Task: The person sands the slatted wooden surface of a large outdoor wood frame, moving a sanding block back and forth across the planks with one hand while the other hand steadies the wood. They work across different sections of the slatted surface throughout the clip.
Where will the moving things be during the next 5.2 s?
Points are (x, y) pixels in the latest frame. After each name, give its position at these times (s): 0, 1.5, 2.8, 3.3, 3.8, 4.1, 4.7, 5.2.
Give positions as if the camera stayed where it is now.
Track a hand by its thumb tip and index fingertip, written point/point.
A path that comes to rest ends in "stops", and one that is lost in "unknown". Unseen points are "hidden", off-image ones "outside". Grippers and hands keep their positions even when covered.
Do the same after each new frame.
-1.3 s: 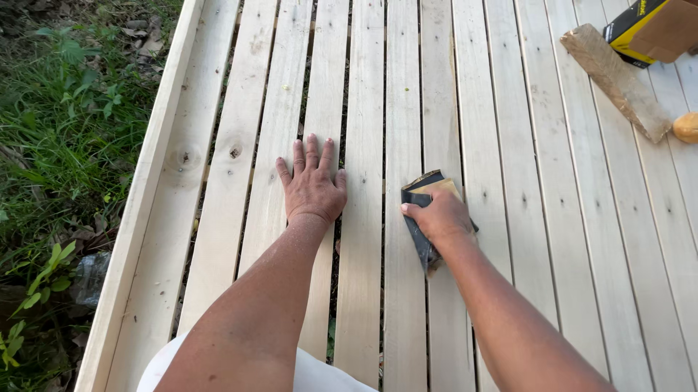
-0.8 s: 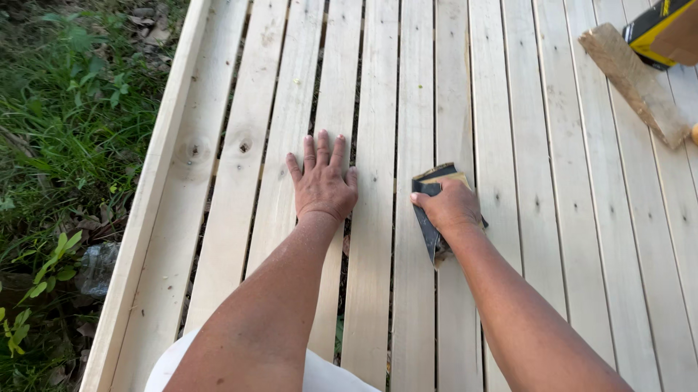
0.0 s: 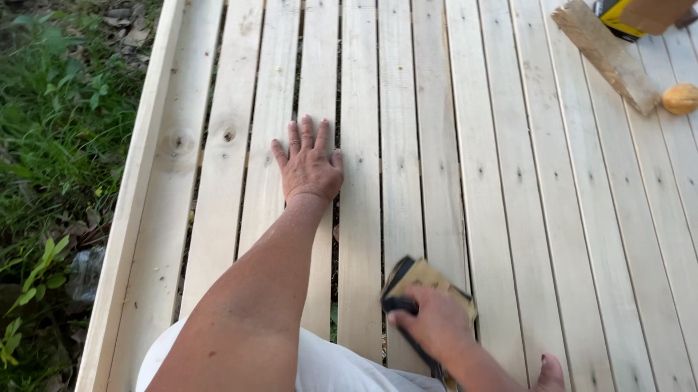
folded tan and black sandpaper block: (428, 298) (393, 164) (380, 132) (381, 138) (380, 135) (396, 201) (450, 213) (425, 194)
left hand: (337, 153)/(323, 120) (332, 134)/(322, 106) (326, 139)/(321, 107) (330, 136)/(321, 105) (315, 141)/(322, 111) (316, 134)/(311, 102) stops
right hand: (389, 314)/(403, 300) (362, 174)/(368, 166) (347, 133)/(356, 128) (348, 137)/(357, 133) (347, 132)/(355, 129) (363, 212)/(371, 212) (415, 215)/(424, 216) (392, 198)/(400, 199)

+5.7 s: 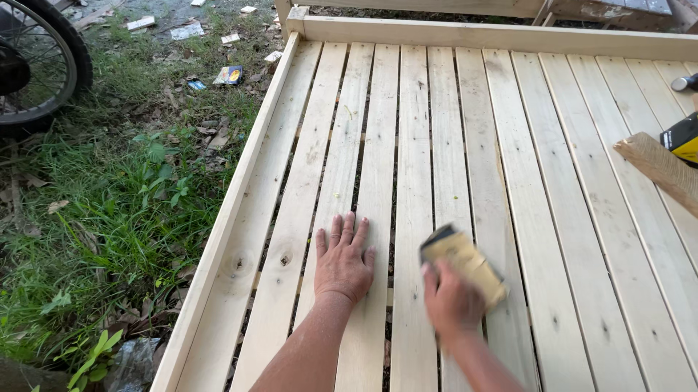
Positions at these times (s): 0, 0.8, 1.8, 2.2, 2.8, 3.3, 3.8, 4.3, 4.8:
folded tan and black sandpaper block: (462, 269) (407, 343) (405, 242) (404, 229) (420, 244) (445, 285) (414, 311) (381, 292) (375, 244)
left hand: (371, 247)/(363, 217) (347, 244)/(352, 219) (330, 239)/(336, 209) (330, 239)/(335, 211) (336, 239)/(332, 210) (336, 238)/(332, 210) (337, 238)/(333, 210) (328, 237)/(333, 211) (327, 235)/(325, 213)
right hand: (426, 269)/(436, 276) (385, 345)/(387, 335) (372, 255)/(381, 258) (371, 242)/(381, 244) (389, 257)/(396, 255) (418, 306)/(423, 295) (386, 340)/(388, 329) (361, 308)/(362, 298) (351, 269)/(350, 261)

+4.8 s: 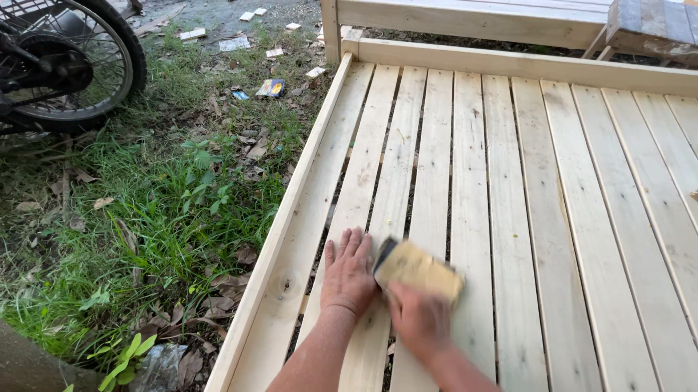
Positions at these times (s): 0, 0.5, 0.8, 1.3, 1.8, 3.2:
folded tan and black sandpaper block: (418, 273) (497, 278) (499, 368) (532, 265) (489, 322) (598, 353)
left hand: (368, 259)/(366, 236) (377, 264)/(363, 231) (377, 262)/(362, 229) (370, 271)/(365, 239) (373, 300)/(375, 264) (494, 225)/(489, 195)
right hand: (392, 298)/(391, 288) (460, 286)/(469, 285) (467, 381)/(471, 367) (494, 266)/(499, 264) (468, 288)/(473, 284) (586, 317)/(595, 315)

